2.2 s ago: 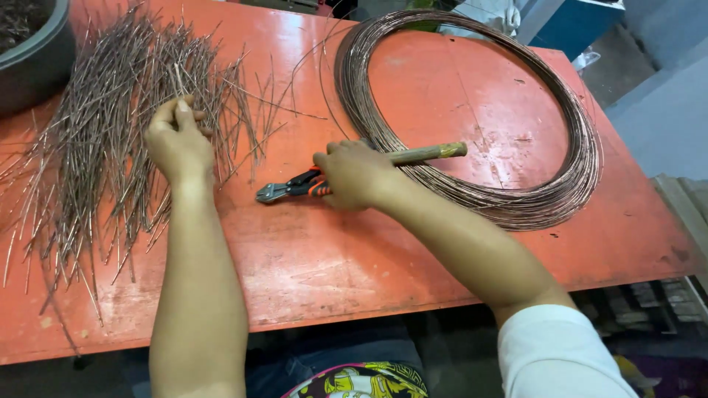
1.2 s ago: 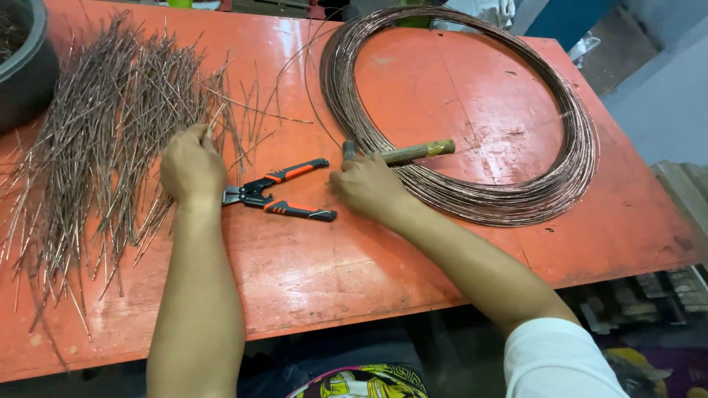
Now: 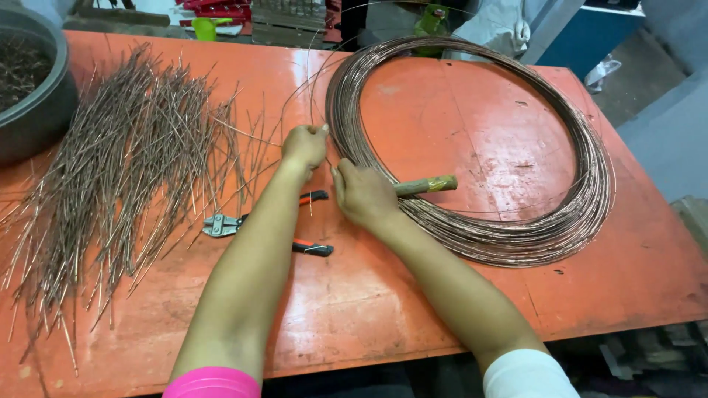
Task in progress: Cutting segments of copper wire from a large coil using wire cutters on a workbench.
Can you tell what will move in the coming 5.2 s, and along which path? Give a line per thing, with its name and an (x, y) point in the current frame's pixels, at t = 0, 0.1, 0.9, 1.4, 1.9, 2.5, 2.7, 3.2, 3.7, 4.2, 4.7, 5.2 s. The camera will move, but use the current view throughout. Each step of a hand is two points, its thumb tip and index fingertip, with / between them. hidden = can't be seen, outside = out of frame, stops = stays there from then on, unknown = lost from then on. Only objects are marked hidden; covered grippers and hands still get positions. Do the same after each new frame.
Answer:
wooden-handled hammer: (407, 188) (407, 188) (407, 212) (378, 204) (359, 201) stops
long copper wire strand: (313, 111) (314, 105) (334, 124) (338, 124) (335, 118) (334, 114) (334, 111) (346, 140) (332, 170) (293, 193) (264, 213) (258, 218)
short straight copper wire piece: (311, 171) (311, 165) (313, 108) (307, 106) (296, 100) (289, 99) (292, 97) (294, 136) (267, 137) (241, 138) (193, 146) (195, 142)
left hand: (329, 131)/(327, 137) (321, 128)/(322, 135) (329, 101)/(330, 107) (320, 99)/(320, 104) (311, 90)/(312, 97) (302, 85)/(304, 91) (305, 84)/(306, 89) (335, 121)/(327, 124) (312, 147)/(312, 143) (265, 150)/(263, 146) (196, 146)/(198, 145) (222, 151)/(227, 141)
right hand: (334, 173)/(345, 180) (335, 174)/(345, 181) (338, 221)/(339, 188) (325, 254)/(311, 233) (321, 260)/(302, 239) (320, 265)/(305, 248) (320, 272)/(303, 257) (328, 256)/(317, 241) (348, 208)/(343, 201) (354, 255)/(355, 248) (315, 246)/(312, 239) (265, 243)/(247, 228)

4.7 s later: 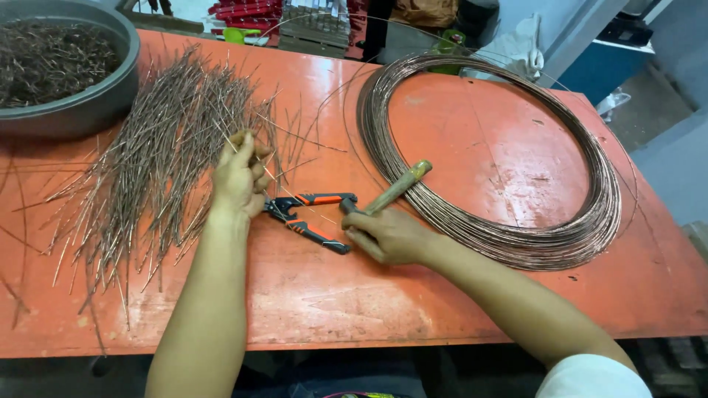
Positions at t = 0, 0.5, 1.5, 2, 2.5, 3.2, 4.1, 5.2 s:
long copper wire strand: (301, 202) (295, 206) (330, 213) (361, 257) (326, 193) (355, 208) (313, 225) (294, 242)
left hand: (248, 135)/(250, 135) (273, 140)/(277, 132) (325, 205)/(322, 205) (239, 131)/(250, 131) (287, 155)/(291, 154) (357, 211)/(358, 209) (301, 164)/(305, 169) (284, 172)/(283, 167)
right hand: (350, 234)/(347, 228) (306, 226)/(290, 212) (290, 105)/(287, 102) (290, 214)/(290, 208) (378, 254)/(379, 237) (298, 143)/(293, 135) (313, 163)/(312, 175) (296, 213)/(294, 217)

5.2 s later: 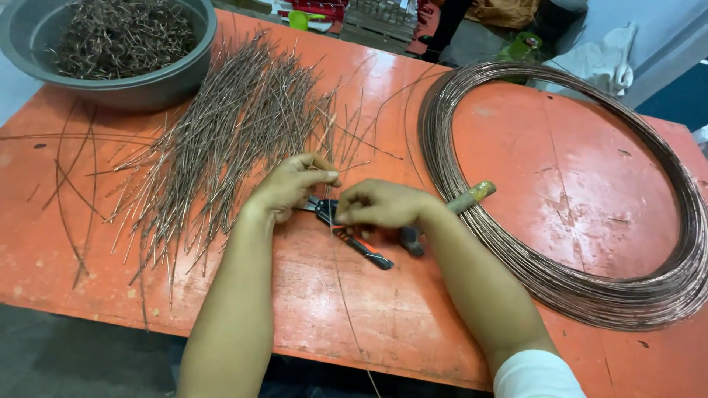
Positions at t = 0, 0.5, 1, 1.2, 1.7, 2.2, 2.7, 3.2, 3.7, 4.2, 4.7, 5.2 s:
long copper wire strand: (334, 249) (361, 251) (339, 262) (349, 271) (319, 250) (315, 264) (319, 263) (325, 261) (323, 281) (321, 263) (316, 251) (314, 252)
short straight copper wire piece: hidden hidden hidden hidden hidden (278, 129) (269, 114) (260, 97) (250, 80) (302, 120) (277, 92) (266, 89)
left hand: (335, 175)/(334, 169) (355, 192)/(351, 191) (321, 135)/(327, 127) (312, 132)/(317, 121) (324, 158)/(331, 152) (294, 137)/(298, 131) (273, 117)/(297, 116) (313, 156)/(322, 158) (267, 97)/(279, 88) (309, 135)/(318, 127) (273, 98)/(296, 97) (266, 93)/(293, 93)
right hand: (341, 220)/(338, 223) (351, 161)/(347, 143) (332, 246)/(327, 232) (336, 269)/(336, 255) (319, 193)/(312, 197) (302, 223)/(301, 225) (327, 303)/(331, 303) (312, 215)/(318, 229) (308, 271)/(315, 283) (309, 235)/(316, 247) (315, 267)/(321, 280) (313, 268)/(325, 279)

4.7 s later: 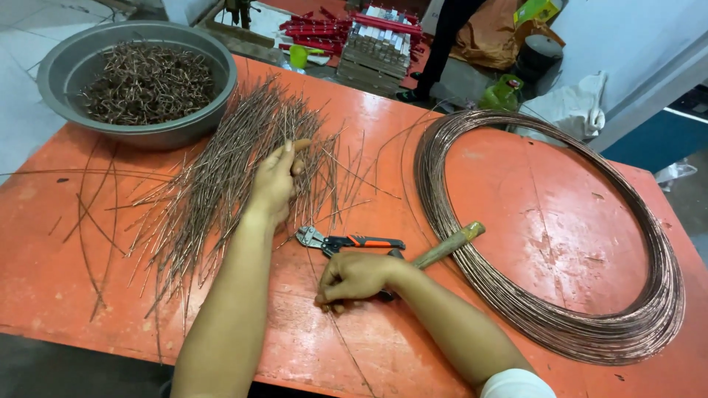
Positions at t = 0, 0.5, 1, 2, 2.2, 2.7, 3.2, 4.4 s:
orange and black wire cutters: (340, 245) (340, 245) (336, 249) (347, 232) (347, 234) (348, 234) (340, 233) (357, 199)
long copper wire strand: (317, 282) (316, 283) (323, 304) (325, 306) (328, 308) (329, 308) (330, 307) (344, 307)
short straight copper wire piece: (290, 138) (281, 135) (285, 138) (287, 162) (290, 167) (292, 168) (296, 166) (278, 176)
left hand: (287, 143)/(307, 142) (281, 139)/(304, 138) (282, 136)/(307, 140) (284, 136)/(307, 139) (287, 137)/(311, 140) (290, 138)/(313, 143) (291, 136)/(315, 141) (279, 169)/(299, 175)
right hand: (320, 300)/(325, 312) (318, 301)/(329, 312) (358, 275)/(364, 267) (372, 240)/(359, 212) (373, 243)/(364, 223) (372, 239)/(363, 217) (361, 240)/(355, 215) (376, 213)/(373, 197)

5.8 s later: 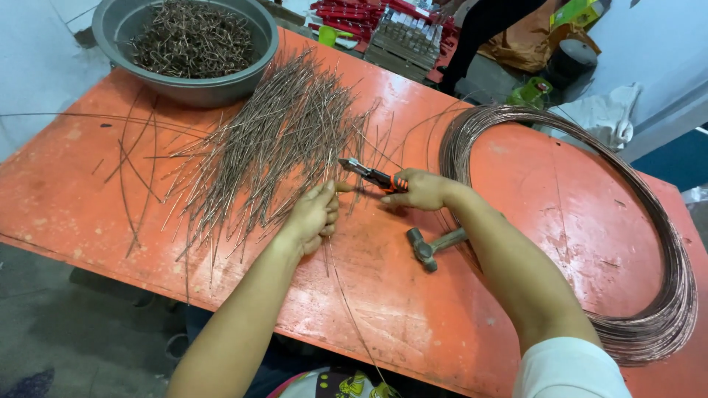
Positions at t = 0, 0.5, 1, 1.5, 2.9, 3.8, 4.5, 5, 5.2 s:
orange and black wire cutters: (378, 178) (383, 191) (377, 205) (375, 207) (385, 158) (373, 166) (373, 179) (365, 202) (363, 204)
long copper wire strand: (338, 282) (347, 270) (345, 272) (346, 273) (354, 280) (335, 279) (333, 265) stops
short straight copper wire piece: (329, 186) (315, 125) (323, 152) (326, 152) (340, 178) (329, 185) (308, 138) (315, 142) (314, 146)
left hand: (329, 183)/(349, 187) (318, 114)/(339, 115) (321, 109)/(343, 114) (328, 107)/(349, 114) (338, 169)/(359, 174) (331, 180)/(347, 185) (311, 135)/(330, 137) (316, 101)/(335, 108) (317, 103)/(335, 110)
right hand: (385, 202)/(390, 200) (396, 209)/(390, 187) (395, 219)/(383, 199) (391, 220)/(379, 201) (392, 182)/(390, 164) (379, 190)/(379, 183) (386, 200)/(380, 189) (382, 216)/(370, 198) (380, 218)/(367, 198)

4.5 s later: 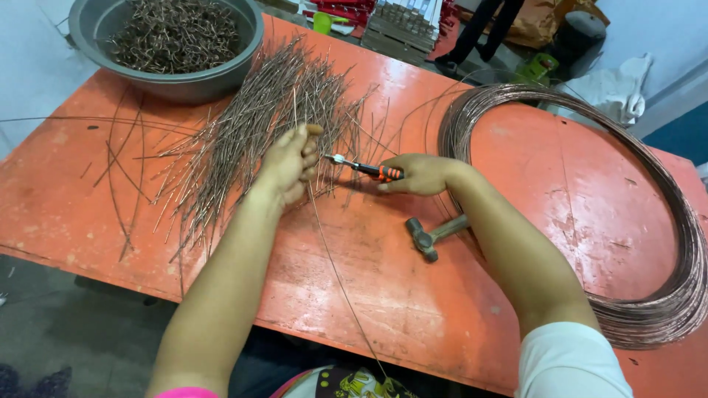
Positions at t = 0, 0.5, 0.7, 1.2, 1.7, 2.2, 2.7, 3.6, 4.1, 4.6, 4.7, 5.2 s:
orange and black wire cutters: (368, 169) (360, 193) (359, 196) (355, 196) (360, 189) (371, 150) (373, 152) (366, 155) (365, 193) (355, 203) stops
long copper wire strand: (331, 260) (328, 265) (329, 264) (331, 266) (338, 274) (342, 278) (334, 279) (330, 279) (328, 261) (330, 275) stops
short straight copper wire piece: (298, 130) (306, 135) (306, 139) (308, 139) (294, 117) (323, 172) (327, 175) (319, 174) (299, 97) (303, 136) (303, 135) (307, 116)
left hand: (301, 127)/(320, 128) (305, 92)/(324, 98) (305, 93)/(325, 100) (314, 92)/(335, 98) (293, 85)/(315, 89) (325, 163)/(345, 166) (329, 169)/(348, 172) (321, 171)/(339, 173) (301, 89)/(321, 91) (305, 90)/(326, 96) (305, 90)/(325, 94) (312, 93)/(333, 99)
right hand: (382, 191)/(376, 180) (378, 207)/(366, 189) (376, 209)/(363, 189) (372, 210)/(359, 192) (379, 207)/(364, 184) (380, 177)/(376, 164) (379, 180)/(374, 165) (365, 179)/(370, 173) (375, 213)/(368, 191) (368, 219)/(356, 200) stops

